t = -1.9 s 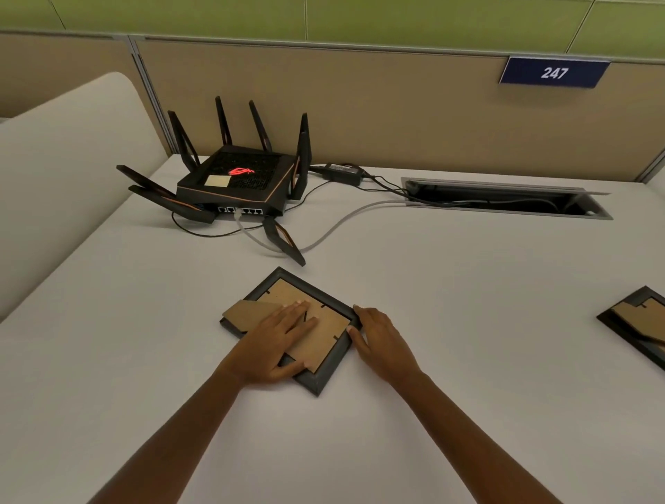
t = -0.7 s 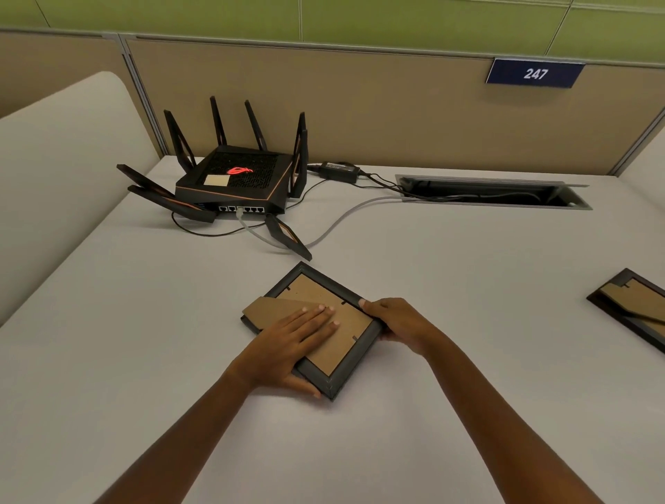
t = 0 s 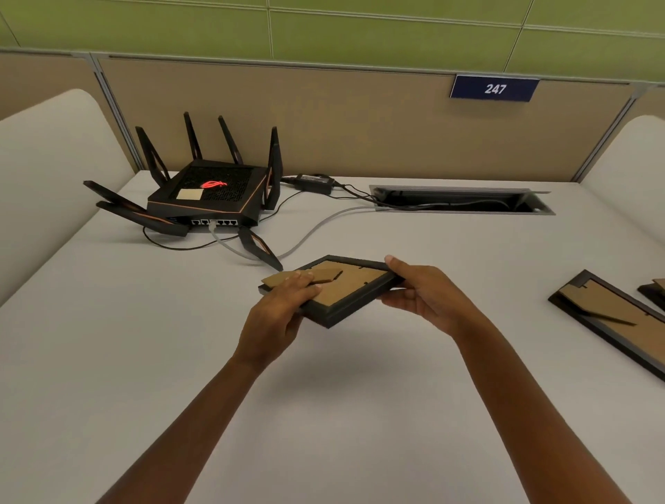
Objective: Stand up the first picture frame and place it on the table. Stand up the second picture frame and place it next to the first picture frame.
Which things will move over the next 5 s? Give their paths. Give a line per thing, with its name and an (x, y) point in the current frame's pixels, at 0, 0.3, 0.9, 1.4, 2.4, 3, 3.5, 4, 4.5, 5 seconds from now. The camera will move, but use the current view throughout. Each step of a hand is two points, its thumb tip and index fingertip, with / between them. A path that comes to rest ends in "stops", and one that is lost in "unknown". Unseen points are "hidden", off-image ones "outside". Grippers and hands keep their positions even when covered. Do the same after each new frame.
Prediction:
picture frame with donut print: (332, 288) (387, 252) (422, 256) (431, 263) (435, 263) (455, 268) stops
left hand: (317, 302)/(318, 280) (352, 276)/(350, 265) (397, 240)/(400, 233) (389, 246)/(403, 255) (395, 240)/(419, 244) (419, 247)/(449, 252) (427, 248)/(397, 237) (559, 328)/(550, 299) outside/(602, 315) outside/(586, 318)
right hand: (387, 258)/(376, 271) (448, 227)/(426, 229) (459, 251)/(448, 249) (466, 259)/(461, 262) (466, 268)/(456, 265) (485, 272)/(476, 269) (506, 286)/(502, 277) (604, 313)/(599, 305) outside outside

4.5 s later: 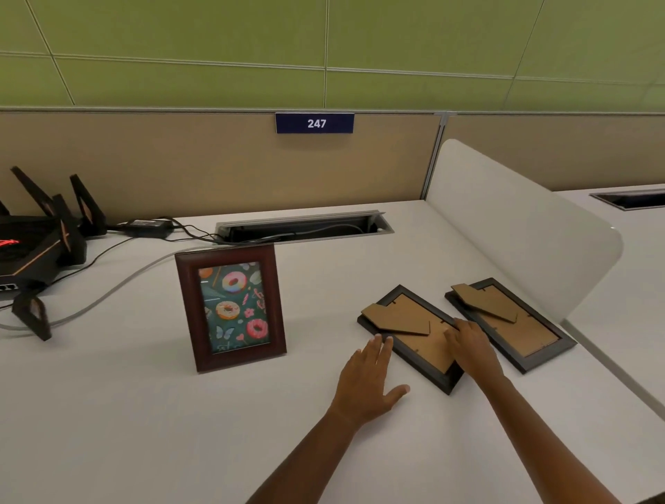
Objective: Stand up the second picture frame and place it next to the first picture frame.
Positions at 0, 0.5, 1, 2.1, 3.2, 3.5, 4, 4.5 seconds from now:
picture frame with flower print: (419, 336) (414, 338) (403, 334) (414, 293) (356, 285) (343, 282) (339, 286) (338, 286)
left hand: (413, 386)/(387, 332) (431, 399)/(379, 337) (425, 378)/(363, 330) (385, 296)/(395, 291) (309, 274)/(332, 274) (298, 271)/(319, 273) (304, 267)/(309, 277) (309, 278)/(297, 280)
right hand: (451, 331)/(454, 328) (448, 335)/(456, 330) (430, 342)/(443, 357) (456, 302)/(444, 292) (392, 284)/(380, 286) (376, 282)/(366, 282) (369, 289)/(361, 289) (371, 294)/(368, 289)

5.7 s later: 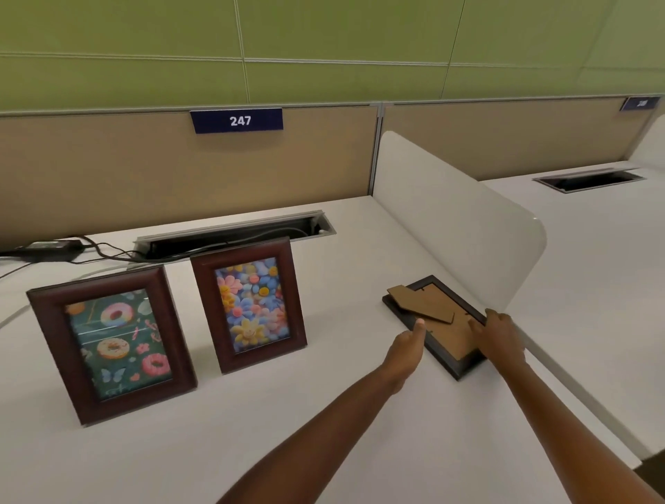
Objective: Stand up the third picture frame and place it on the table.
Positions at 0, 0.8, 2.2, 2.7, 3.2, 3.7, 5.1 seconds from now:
picture frame with birthday print: (445, 323) (426, 333) (397, 290) (387, 279) (370, 281) (358, 279) (355, 277)
left hand: (421, 321)/(418, 340) (413, 349)/(401, 346) (334, 256)/(353, 278) (321, 258)/(346, 276) (315, 255)/(338, 260) (307, 251)/(329, 265) (339, 300)/(310, 262)
right hand: (470, 321)/(483, 321) (466, 343)/(476, 349) (413, 290)/(415, 276) (405, 276)/(402, 264) (384, 274)/(383, 261) (373, 271)/(370, 256) (353, 272)/(365, 252)

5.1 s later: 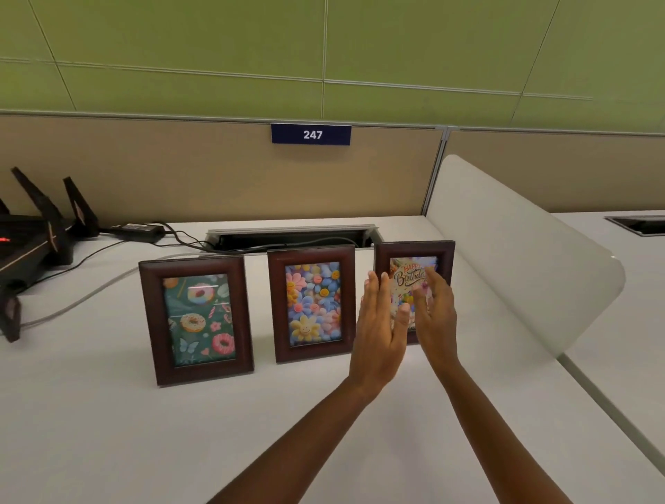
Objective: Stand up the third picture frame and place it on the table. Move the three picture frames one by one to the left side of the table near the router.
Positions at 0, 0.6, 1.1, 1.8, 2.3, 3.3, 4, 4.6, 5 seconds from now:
picture frame with donut print: (198, 319) (198, 319) (198, 319) (184, 312) (25, 313) outside outside outside outside
left hand: (410, 308)/(377, 270) (248, 306)/(230, 271) (159, 332)/(136, 318) (112, 325)/(147, 327) outside/(2, 299) outside outside outside outside
right hand: (415, 286)/(427, 269) (263, 309)/(282, 281) (231, 350)/(261, 322) (211, 338)/(226, 323) (68, 336)/(70, 318) outside outside outside (17, 360)/(62, 333)

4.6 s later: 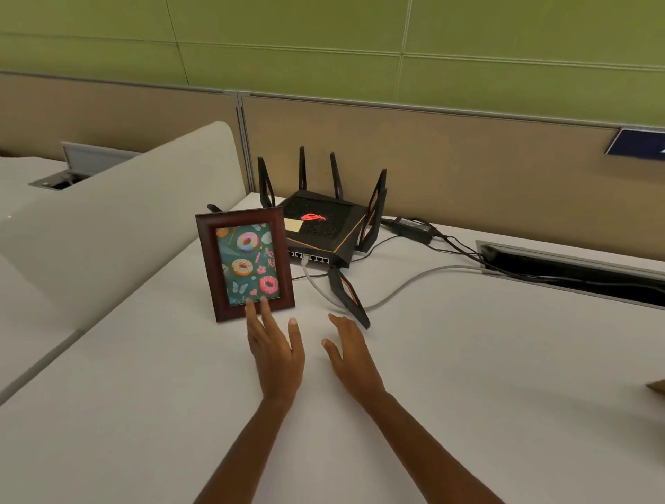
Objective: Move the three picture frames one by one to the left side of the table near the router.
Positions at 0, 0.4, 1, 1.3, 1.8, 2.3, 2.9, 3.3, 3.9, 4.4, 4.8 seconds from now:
picture frame with flower print: (657, 388) (657, 388) (657, 388) (657, 388) outside outside (584, 327) (548, 290) (543, 281) (552, 281) (552, 281)
left hand: (291, 317)/(266, 303) (404, 337)/(377, 309) outside/(623, 337) outside outside outside (578, 300)/(566, 300) (525, 290)/(514, 281) (503, 291)/(494, 282) (510, 335)/(481, 310) (603, 377)/(562, 345)
right hand: (324, 336)/(330, 311) (453, 381)/(431, 344) outside outside outside outside (645, 345)/(640, 327) (586, 300)/(588, 287) (569, 292)/(565, 281) (582, 339)/(594, 322) (660, 387)/(657, 359)

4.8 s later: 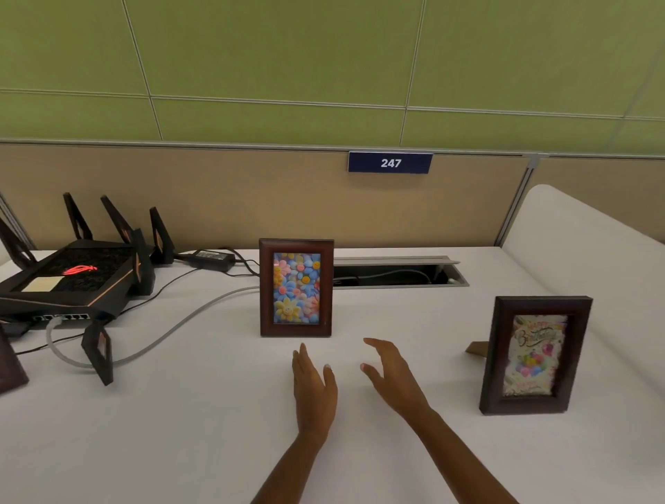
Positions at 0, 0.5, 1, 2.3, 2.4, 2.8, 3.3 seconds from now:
picture frame with birthday print: (534, 355) (534, 355) (529, 355) (502, 288) stops
left hand: (327, 364)/(302, 343) (463, 340)/(446, 320) (491, 331)/(503, 333) (480, 271)/(481, 271) (482, 270)/(483, 271) (485, 282)/(477, 280) (474, 321)/(452, 308)
right hand: (361, 359)/(365, 335) (539, 308)/(534, 284) (567, 338)/(563, 325) (515, 293)/(507, 284) (515, 291)/(508, 284) (518, 291)/(511, 284) (524, 306)/(530, 292)

